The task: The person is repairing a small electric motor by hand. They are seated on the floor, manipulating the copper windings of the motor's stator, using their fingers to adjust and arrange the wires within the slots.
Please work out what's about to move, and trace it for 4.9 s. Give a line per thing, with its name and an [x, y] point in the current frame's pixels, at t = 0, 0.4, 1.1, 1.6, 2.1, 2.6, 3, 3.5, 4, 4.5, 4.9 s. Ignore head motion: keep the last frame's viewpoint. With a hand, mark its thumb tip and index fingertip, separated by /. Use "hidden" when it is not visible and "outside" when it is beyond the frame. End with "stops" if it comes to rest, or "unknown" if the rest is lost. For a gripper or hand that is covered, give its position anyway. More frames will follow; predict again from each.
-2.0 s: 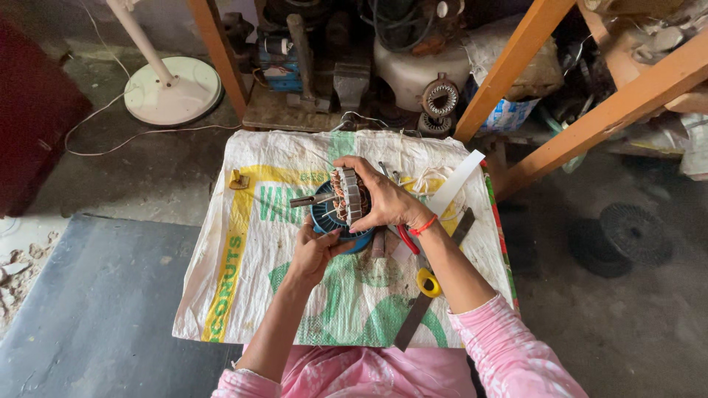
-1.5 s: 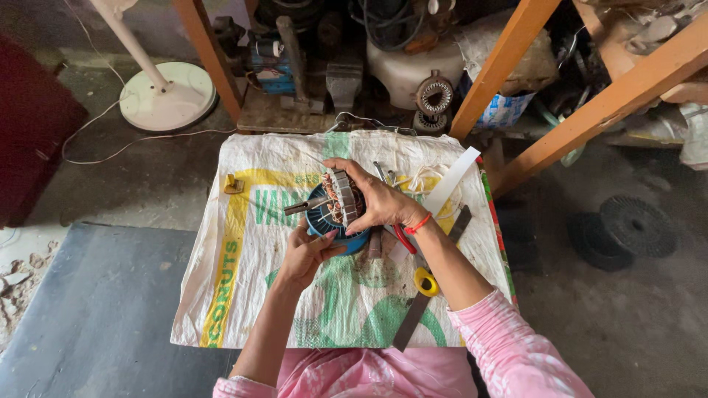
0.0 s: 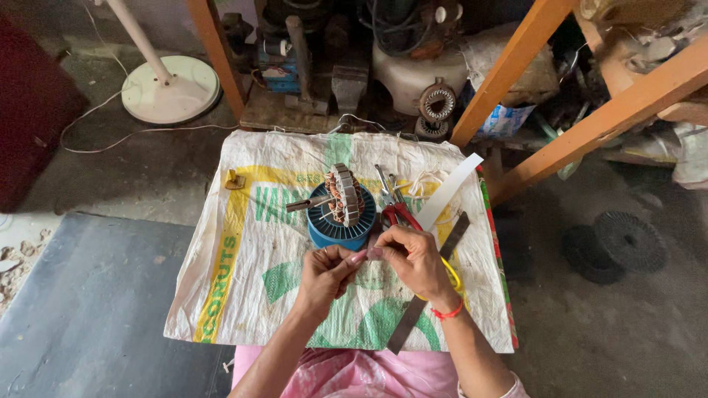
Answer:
left hand: [359, 255]/[359, 264] [324, 252]/[323, 253] [336, 219]/[336, 216] [324, 190]/[319, 194] [328, 187]/[322, 195] [331, 187]/[324, 195] [328, 197]/[326, 197] [330, 214]/[333, 203] [337, 228]/[336, 202] [341, 223]/[338, 204] [343, 231]/[340, 206]
right hand: [377, 248]/[379, 249] [402, 231]/[406, 232] [364, 208]/[366, 205] [363, 180]/[368, 183] [367, 183]/[371, 184] [371, 189]/[371, 186] [370, 199]/[370, 195] [371, 207]/[370, 199] [369, 218]/[366, 209] [366, 222]/[363, 213] [364, 223]/[362, 215]

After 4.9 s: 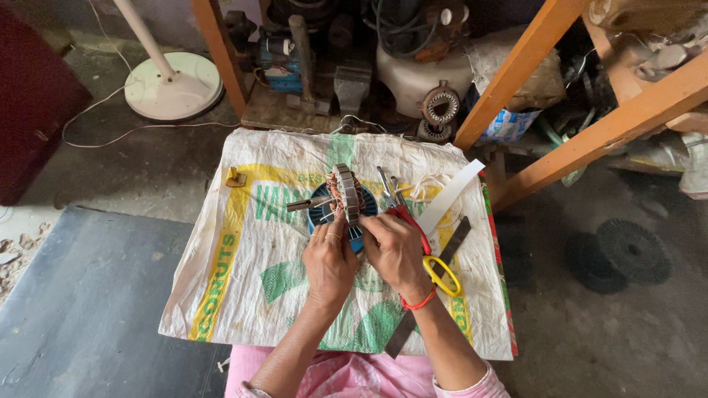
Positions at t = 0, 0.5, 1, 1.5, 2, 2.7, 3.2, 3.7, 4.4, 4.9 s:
left hand: [343, 234]/[341, 209] [328, 222]/[329, 207] [335, 222]/[333, 214] [341, 227]/[340, 218] [340, 235]/[344, 215] [337, 237]/[345, 213] [333, 229]/[346, 213] [329, 232]/[345, 215] [333, 228]/[342, 214] [332, 224]/[340, 191]
right hand: [365, 227]/[362, 219] [377, 212]/[377, 207] [374, 214]/[374, 208] [374, 220]/[369, 211] [368, 225]/[364, 218] [368, 221]/[365, 212] [373, 217]/[367, 211] [371, 222]/[370, 218] [372, 214]/[368, 209] [367, 218]/[368, 214]

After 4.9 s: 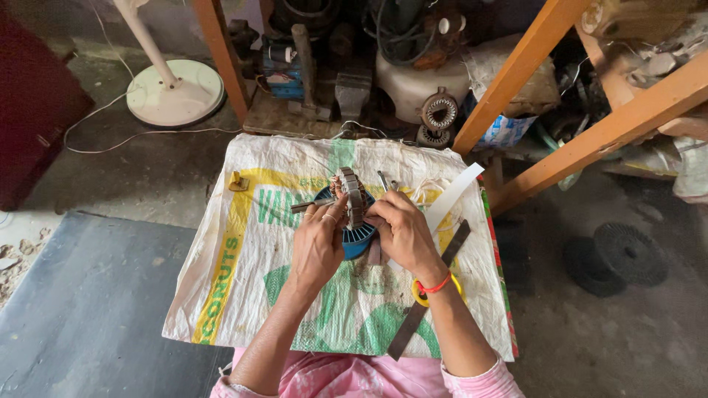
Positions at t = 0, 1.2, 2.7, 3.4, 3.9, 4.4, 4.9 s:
left hand: [336, 226]/[344, 193] [345, 220]/[343, 195] [346, 221]/[343, 195] [350, 228]/[343, 202] [361, 219]/[350, 196] [340, 220]/[345, 195] [346, 213]/[347, 194]
right hand: [370, 220]/[371, 216] [373, 209]/[378, 204] [370, 205]/[382, 209] [367, 208]/[377, 210] [367, 230]/[364, 210] [363, 220]/[362, 211] [364, 223]/[361, 218]

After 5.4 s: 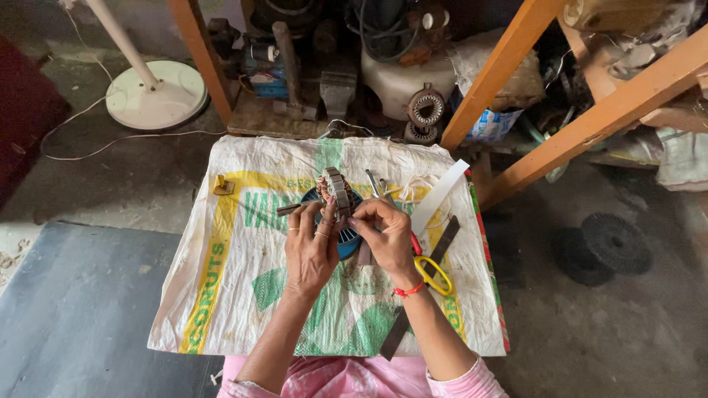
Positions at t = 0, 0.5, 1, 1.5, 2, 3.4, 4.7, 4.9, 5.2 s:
right hand: [353, 220]/[356, 219] [355, 216]/[358, 217] [356, 213]/[358, 215] [356, 212]/[360, 214] [357, 212]/[361, 216] [359, 208]/[362, 207] [354, 212]/[357, 202] stops

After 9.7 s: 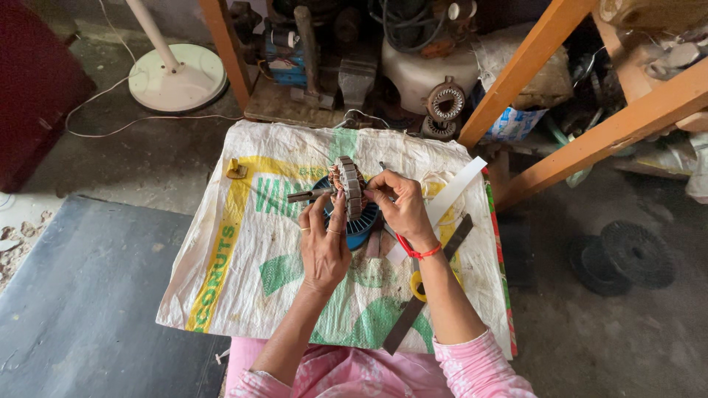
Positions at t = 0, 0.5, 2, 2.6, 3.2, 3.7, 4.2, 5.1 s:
left hand: [339, 224]/[341, 192] [338, 226]/[341, 191] [359, 208]/[340, 181] stops

